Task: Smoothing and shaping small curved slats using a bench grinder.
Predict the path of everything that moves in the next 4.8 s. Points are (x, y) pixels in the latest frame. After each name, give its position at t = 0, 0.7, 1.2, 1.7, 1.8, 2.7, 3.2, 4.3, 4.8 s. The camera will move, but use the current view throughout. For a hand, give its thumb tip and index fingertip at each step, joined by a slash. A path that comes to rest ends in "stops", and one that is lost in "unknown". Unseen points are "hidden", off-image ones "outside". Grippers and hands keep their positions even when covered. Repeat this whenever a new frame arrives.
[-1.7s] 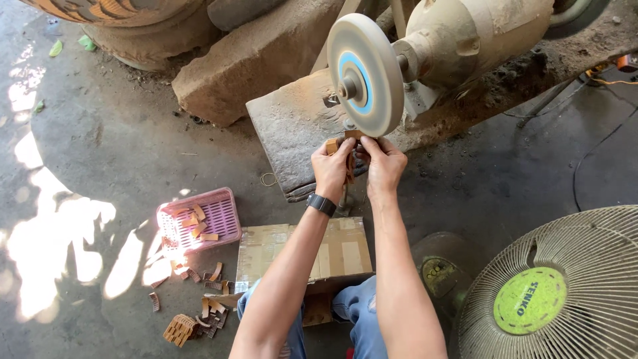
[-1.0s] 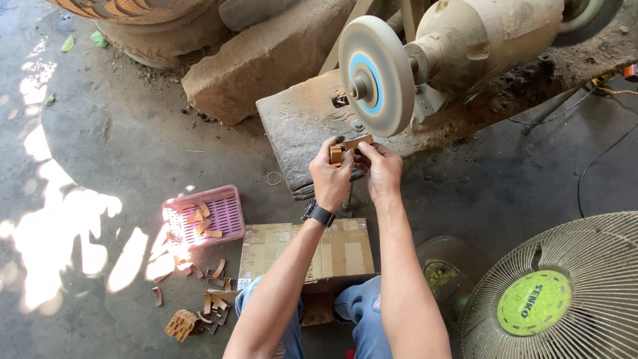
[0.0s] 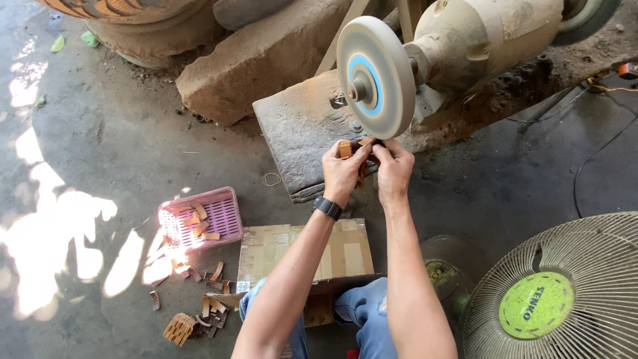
bunch of curved wooden slats: (345, 150) (340, 153) (348, 150) (344, 152) (345, 151) (335, 152) (343, 155) (341, 160) (321, 155)
curved wooden slat: (366, 142) (365, 143) (373, 141) (367, 150) (378, 146) (362, 144) (368, 146) (370, 150) (346, 170)
left hand: (367, 146)/(361, 148) (361, 150)/(357, 154) (370, 147)/(364, 152) (364, 154)/(362, 155) (368, 151)/(364, 155) (354, 150)/(348, 150) (364, 154)/(359, 153) (358, 159)/(354, 160) (336, 143)/(337, 148)
right hand: (376, 147)/(372, 136) (371, 150)/(367, 137) (379, 149)/(375, 138) (373, 151)/(368, 149) (380, 150)/(378, 145) (375, 144)/(371, 139) (380, 150)/(376, 139) (379, 148)/(377, 141) (348, 162)/(348, 165)

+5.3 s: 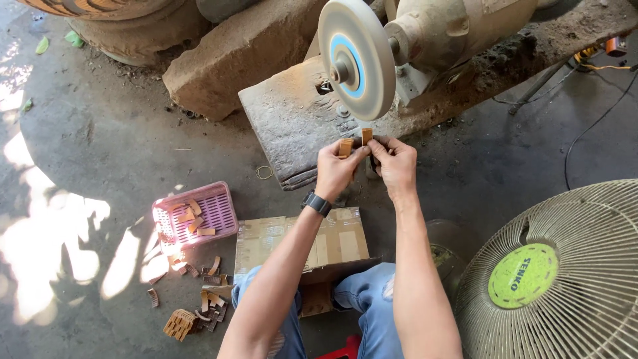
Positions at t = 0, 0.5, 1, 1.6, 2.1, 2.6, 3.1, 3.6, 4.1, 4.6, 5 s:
bunch of curved wooden slats: (345, 149) (344, 147) (339, 147) (338, 146) (340, 145) (344, 146) (346, 146) (350, 145) (335, 153) (332, 147) (345, 140)
curved wooden slat: (367, 137) (362, 136) (354, 133) (355, 134) (355, 134) (358, 134) (360, 135) (364, 137) (351, 147) (360, 137) (371, 135)
left hand: (364, 148)/(362, 147) (361, 145)/(356, 144) (354, 144)/(348, 144) (354, 144)/(348, 143) (355, 143)/(348, 144) (358, 144)/(351, 144) (361, 144)/(353, 144) (364, 143)/(358, 143) (343, 154)/(334, 153) (353, 146)/(351, 148) (364, 135)/(365, 137)
right hand: (372, 141)/(369, 139) (365, 137)/(364, 132) (358, 136)/(358, 131) (358, 136)/(359, 128) (360, 135)/(360, 130) (363, 135)/(363, 131) (366, 135)/(367, 130) (371, 133)/(370, 131) (345, 146)/(344, 146) (366, 136)/(365, 136) (380, 128)/(381, 126)

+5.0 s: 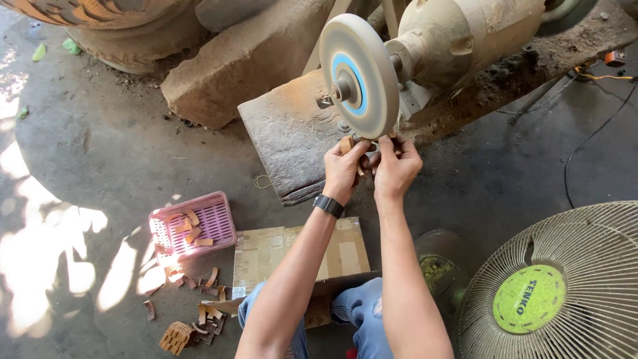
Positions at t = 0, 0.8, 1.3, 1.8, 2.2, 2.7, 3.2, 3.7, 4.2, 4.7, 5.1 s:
bunch of curved wooden slats: (346, 147) (341, 146) (336, 152) (328, 156) (333, 154) (328, 152) (332, 147) (331, 151) (333, 152) (329, 157) (334, 152)
curved wooden slat: (373, 142) (369, 142) (360, 145) (352, 143) (358, 143) (350, 151) (356, 139) (356, 142) stops
left hand: (365, 142)/(366, 143) (365, 144)/(360, 148) (357, 149)/(353, 154) (347, 154)/(342, 158) (351, 153)/(345, 155) (349, 153)/(346, 157) (352, 141)/(353, 143) (354, 148)/(347, 148) (355, 153)/(349, 154) (351, 155)/(345, 157) (355, 151)/(348, 151)
right hand: (382, 135)/(382, 133) (377, 142)/(373, 131) (369, 147)/(364, 139) (360, 151)/(357, 139) (364, 147)/(361, 140) (359, 156)/(363, 146) (372, 137)/(368, 138) (370, 142)/(366, 137) (368, 148)/(365, 137) (363, 151)/(360, 139) (367, 148)/(364, 138)

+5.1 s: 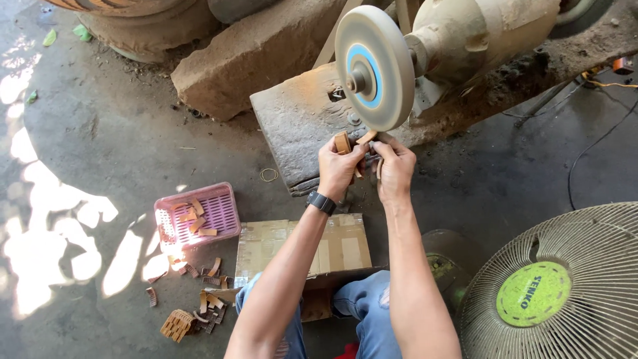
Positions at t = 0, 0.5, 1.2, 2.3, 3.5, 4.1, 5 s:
bunch of curved wooden slats: (343, 144) (311, 143) (349, 149) (353, 147) (349, 144) (353, 144) (360, 145)
curved wooden slat: (367, 138) (373, 153) (401, 152) (401, 151) (392, 149) (396, 150) (403, 150)
curved wooden slat: hidden (334, 158) (381, 149) (373, 140) (367, 135) (370, 135) (377, 137)
left hand: (365, 144)/(357, 144) (328, 130)/(334, 134) (367, 145)/(369, 144) (376, 151)/(373, 146) (369, 144)/(363, 143) (372, 144)/(366, 143) (378, 144)/(373, 144)
right hand: (376, 141)/(374, 131) (354, 146)/(355, 153) (379, 147)/(388, 153) (380, 139)/(377, 138) (374, 134)/(373, 133) (378, 135)/(376, 134) (384, 135)/(382, 134)

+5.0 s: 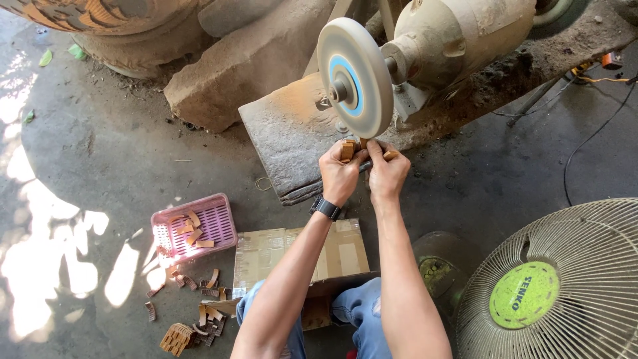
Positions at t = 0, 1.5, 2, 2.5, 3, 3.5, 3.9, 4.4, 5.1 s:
bunch of curved wooden slats: (347, 152) (325, 149) (346, 147) (325, 154) (335, 148) (338, 148) (331, 152) (331, 153) (337, 152)
curved wooden slat: (364, 143) (355, 141) (374, 143) (350, 142) (359, 141) (359, 144) (354, 145) (356, 151) (369, 144)
left hand: (365, 150)/(360, 150) (348, 148)/(347, 152) (367, 141)/(370, 147) (342, 150)/(335, 146) (358, 148)/(353, 150) (361, 146)/(355, 151) (353, 151)/(347, 157) (350, 154)/(345, 153) (358, 147)/(356, 151)
right hand: (370, 140)/(369, 140) (359, 143)/(359, 145) (385, 137)/(383, 134) (356, 142)/(354, 146) (370, 144)/(364, 136) (368, 146)/(364, 139) (362, 149)/(357, 141) (361, 156)/(359, 150) (378, 146)/(375, 147)

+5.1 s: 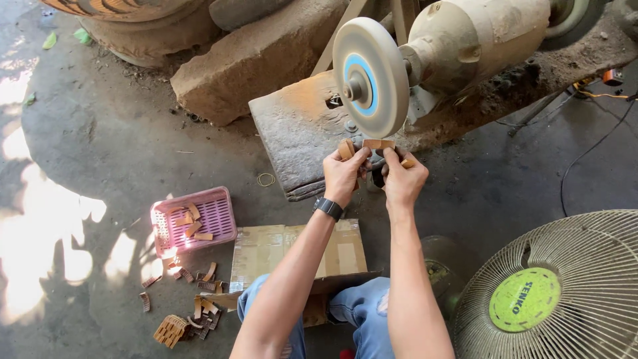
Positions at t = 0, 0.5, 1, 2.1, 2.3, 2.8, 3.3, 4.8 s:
bunch of curved wooden slats: (346, 151) (334, 145) (342, 147) (353, 143) (344, 148) (342, 153) (348, 164) (348, 153)
curved wooden slat: (407, 164) (395, 154) (396, 157) (407, 154) (397, 158) (394, 161) (380, 165) (392, 159)
curved wooden slat: (378, 145) (365, 138) (368, 145) (377, 142) (369, 142) (367, 146) (375, 164) (389, 153)
left hand: (367, 148)/(364, 151) (355, 144)/(352, 145) (364, 145)/(359, 149) (375, 143)/(370, 148) (366, 148)/(360, 153) (361, 154)/(354, 157) (357, 171)/(358, 169) (367, 153)/(361, 153)
right hand: (388, 148)/(384, 149) (373, 141)/(372, 142) (375, 145)/(371, 137) (386, 141)/(380, 136) (378, 149)/(375, 138) (375, 147)/(372, 143) (359, 160)/(358, 166) (373, 144)/(372, 145)

